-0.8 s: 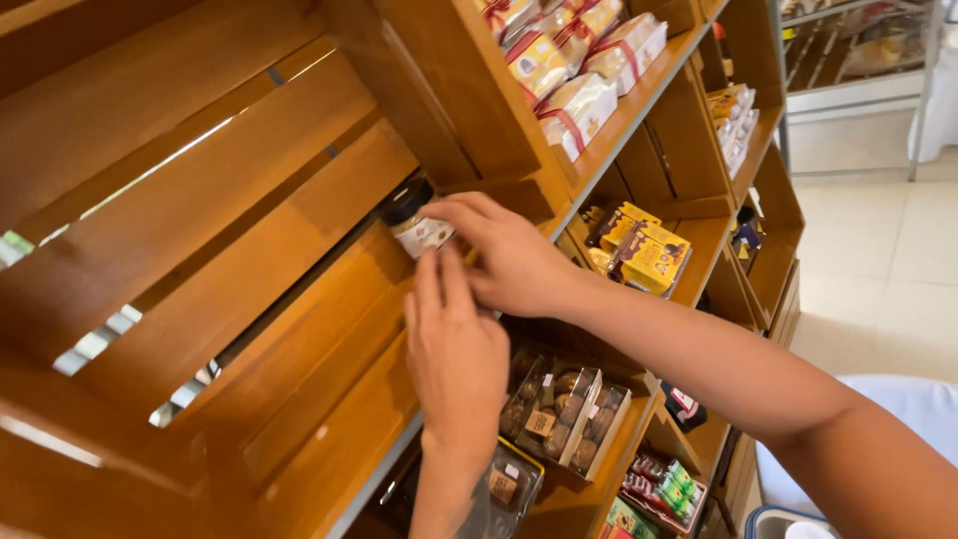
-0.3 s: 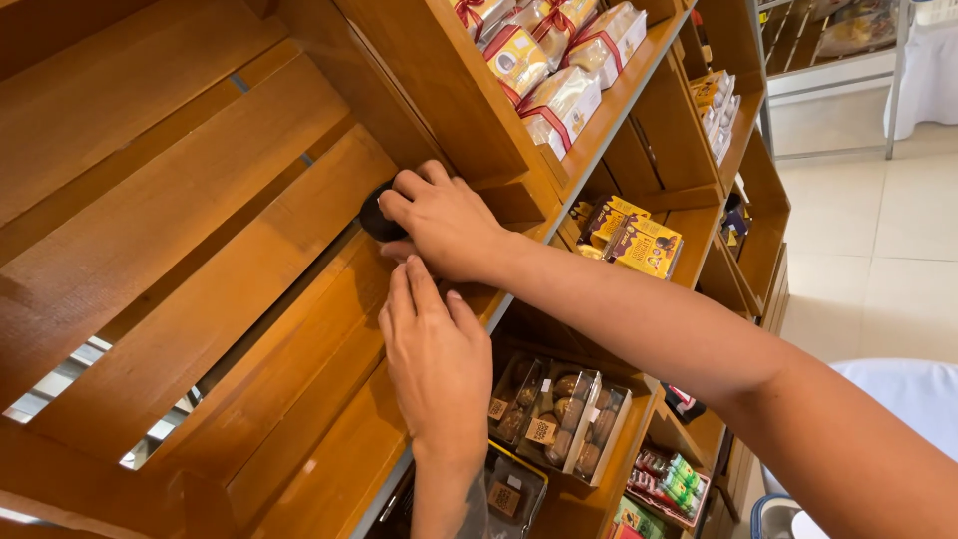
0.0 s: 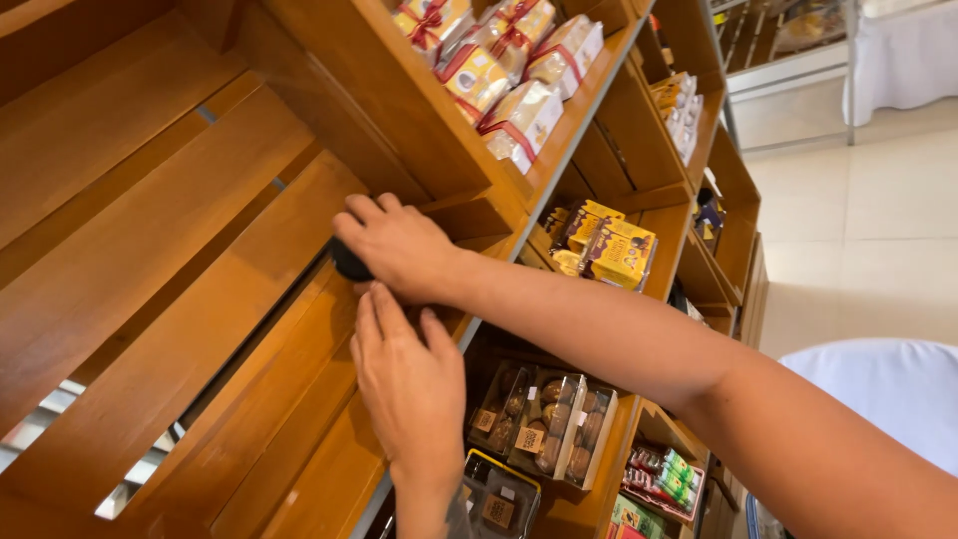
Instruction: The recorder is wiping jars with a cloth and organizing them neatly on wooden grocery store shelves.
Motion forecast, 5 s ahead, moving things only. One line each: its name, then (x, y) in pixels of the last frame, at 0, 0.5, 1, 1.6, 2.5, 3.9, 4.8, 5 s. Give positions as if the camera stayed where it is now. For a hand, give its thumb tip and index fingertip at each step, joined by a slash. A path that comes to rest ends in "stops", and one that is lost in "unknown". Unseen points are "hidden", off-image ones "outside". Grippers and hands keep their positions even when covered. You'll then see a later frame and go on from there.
black-lidded jar: (356, 258) (400, 256) (630, 403) (815, 502) outside outside stops
left hand: (428, 319)/(381, 289) (451, 322)/(367, 270) (685, 439)/(578, 376) outside/(778, 466) outside outside outside outside
right hand: (363, 270)/(349, 228) (411, 308)/(382, 202) (649, 454)/(620, 340) outside/(789, 444) outside outside outside outside

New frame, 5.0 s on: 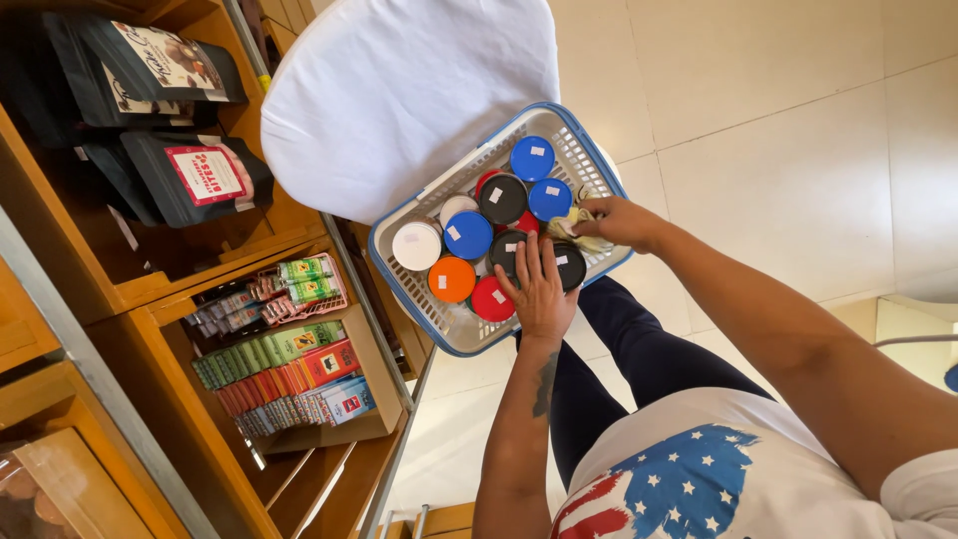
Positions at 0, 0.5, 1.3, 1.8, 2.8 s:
yellow patterned cloth: (576, 226) (577, 185) (528, 221) (515, 270) (472, 432)
left hand: (568, 281)/(547, 240) (566, 284)/(548, 243) (527, 243)/(512, 227) (496, 269)/(484, 255) (424, 408)/(401, 364)
right hand: (574, 230)/(572, 221) (614, 145)/(595, 137) (535, 200)/(523, 171) (516, 232)/(509, 215) (507, 440)/(463, 395)

